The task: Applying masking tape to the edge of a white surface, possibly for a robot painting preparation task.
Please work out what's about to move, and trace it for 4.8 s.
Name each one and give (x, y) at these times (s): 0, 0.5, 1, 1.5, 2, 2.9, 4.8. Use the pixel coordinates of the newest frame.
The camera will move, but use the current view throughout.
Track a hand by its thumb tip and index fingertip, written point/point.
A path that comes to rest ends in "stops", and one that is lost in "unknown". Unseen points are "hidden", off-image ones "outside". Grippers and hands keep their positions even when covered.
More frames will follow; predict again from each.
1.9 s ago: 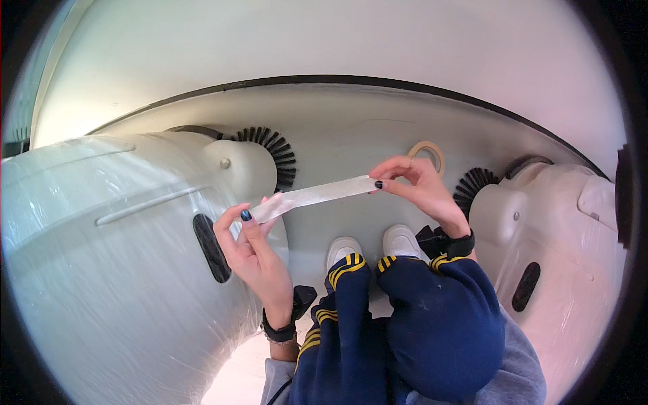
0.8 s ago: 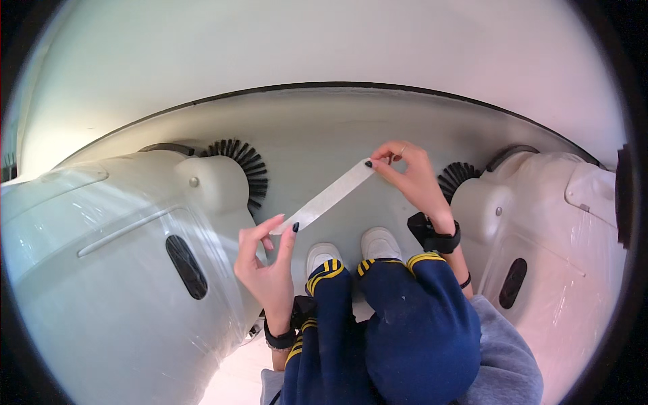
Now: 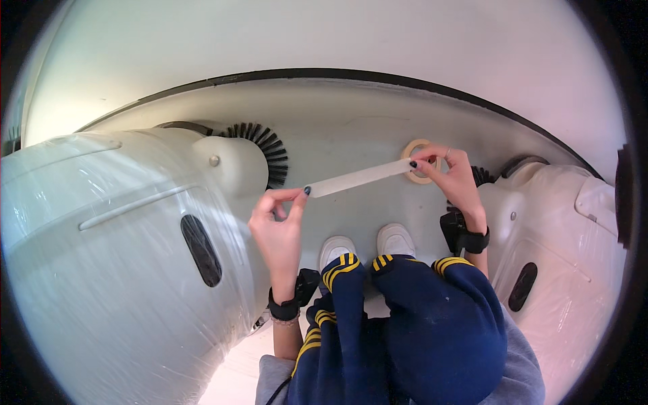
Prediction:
strip of masking tape: (360, 178) (392, 92) (388, 79) (383, 76) (383, 75) (381, 75) (388, 72)
left hand: (302, 192)/(295, 189) (348, 85)/(346, 83) (352, 68)/(348, 67) (348, 65)/(337, 62) (348, 62)/(335, 56) (336, 70)/(323, 76) (340, 78)/(366, 68)
right hand: (417, 165)/(412, 159) (432, 96)/(430, 92) (424, 89)/(424, 89) (420, 81)/(421, 81) (421, 79)/(422, 77) (421, 76)/(428, 77) (404, 95)/(382, 75)

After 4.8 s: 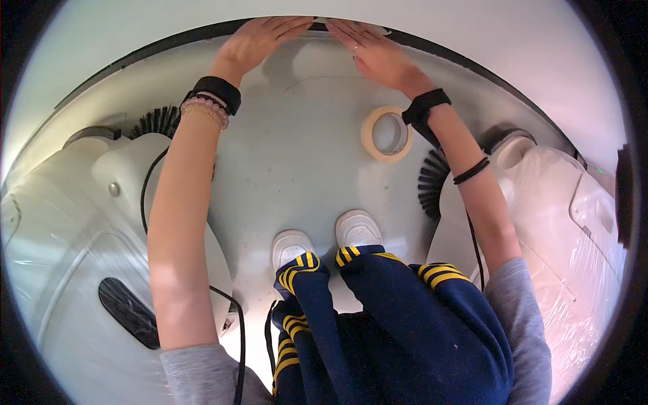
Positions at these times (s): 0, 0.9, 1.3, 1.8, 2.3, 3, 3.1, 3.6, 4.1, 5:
roll of beige masking tape: (387, 134) (387, 134) (387, 134) (387, 134) (387, 134) (387, 134) (386, 133) (366, 202) (397, 186) (388, 184)
left hand: (273, 33)/(309, 16) (282, 44)/(310, 26) (260, 49)/(284, 30) (261, 69)/(273, 46) (281, 50)/(298, 18) (301, 59)/(307, 31) (319, 71)/(321, 43) (280, 162)/(297, 144) (373, 255)/(375, 202) (352, 246)/(373, 177)
right hand: (361, 49)/(331, 24) (343, 41)/(318, 29) (412, 54)/(387, 39) (378, 52)/(352, 35) (413, 75)/(409, 69) (394, 141)/(398, 131) (386, 158)/(387, 148) (425, 192)/(383, 191) (406, 143)/(406, 165) (374, 156)/(356, 143)

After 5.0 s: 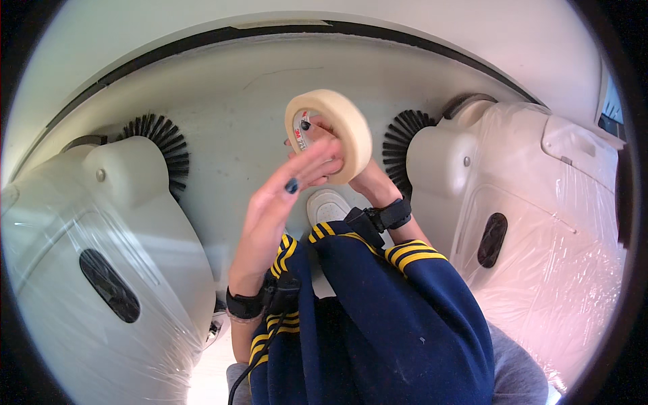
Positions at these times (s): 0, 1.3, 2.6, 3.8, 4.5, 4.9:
roll of beige masking tape: (327, 137) (297, 156) (291, 143) (289, 144) (280, 159) (279, 160)
left hand: (286, 177)/(312, 132) (299, 188)/(286, 152) (271, 178)/(267, 163) (265, 180)/(261, 178) (229, 185)/(224, 179) (264, 185)/(259, 175)
right hand: (318, 121)/(302, 116) (289, 168)/(272, 150) (304, 177)/(286, 178) (294, 171)/(297, 174) (288, 172)/(292, 183) (289, 169)/(289, 185)

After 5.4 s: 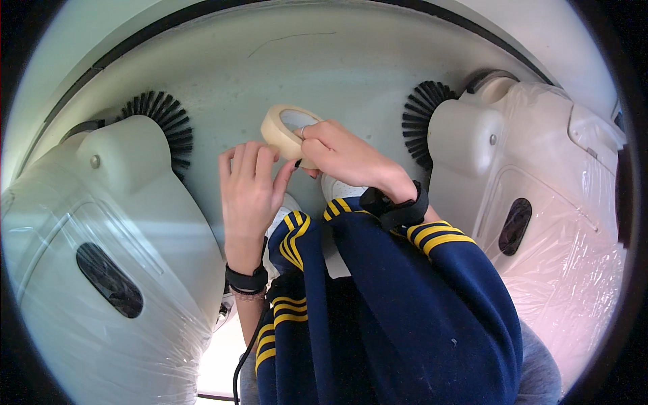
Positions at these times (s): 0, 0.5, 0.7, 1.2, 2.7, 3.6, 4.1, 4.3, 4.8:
left hand: (286, 161)/(273, 156) (270, 158)/(271, 147) (269, 161)/(265, 152) (277, 157)/(272, 151) (269, 154)/(264, 151) (252, 160)/(244, 157) (276, 162)/(270, 151) (277, 158)/(277, 148) (275, 158)/(276, 151)

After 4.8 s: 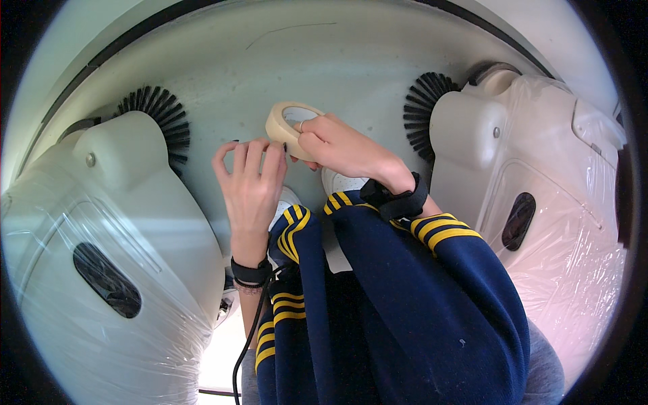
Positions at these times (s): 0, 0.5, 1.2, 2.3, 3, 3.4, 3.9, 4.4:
roll of beige masking tape: (299, 131) (307, 155) (341, 191) (332, 206) (327, 202) (306, 156) (277, 150) (287, 171)
left hand: (274, 151)/(275, 144) (216, 158)/(217, 155) (317, 184)/(313, 146) (310, 197)/(319, 169) (306, 188)/(308, 177) (292, 170)/(292, 162) (287, 179)/(288, 166) (294, 183)/(298, 168)
right hand: (303, 134)/(310, 153) (307, 129)/(304, 153) (321, 142)/(327, 169) (307, 167)/(328, 187) (302, 161)/(315, 177) (315, 130)/(291, 133) (293, 143)/(268, 108) (294, 139)/(288, 129)

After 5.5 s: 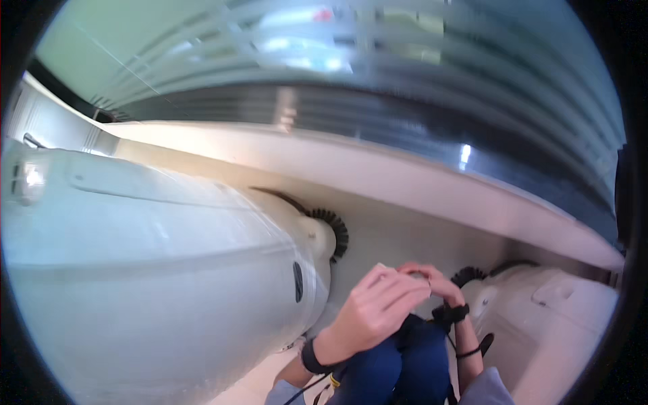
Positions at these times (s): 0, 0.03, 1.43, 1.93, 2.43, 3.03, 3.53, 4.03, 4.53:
roll of beige masking tape: (405, 279) (399, 274) hidden hidden hidden (26, 244) (34, 206) (66, 169) (156, 175)

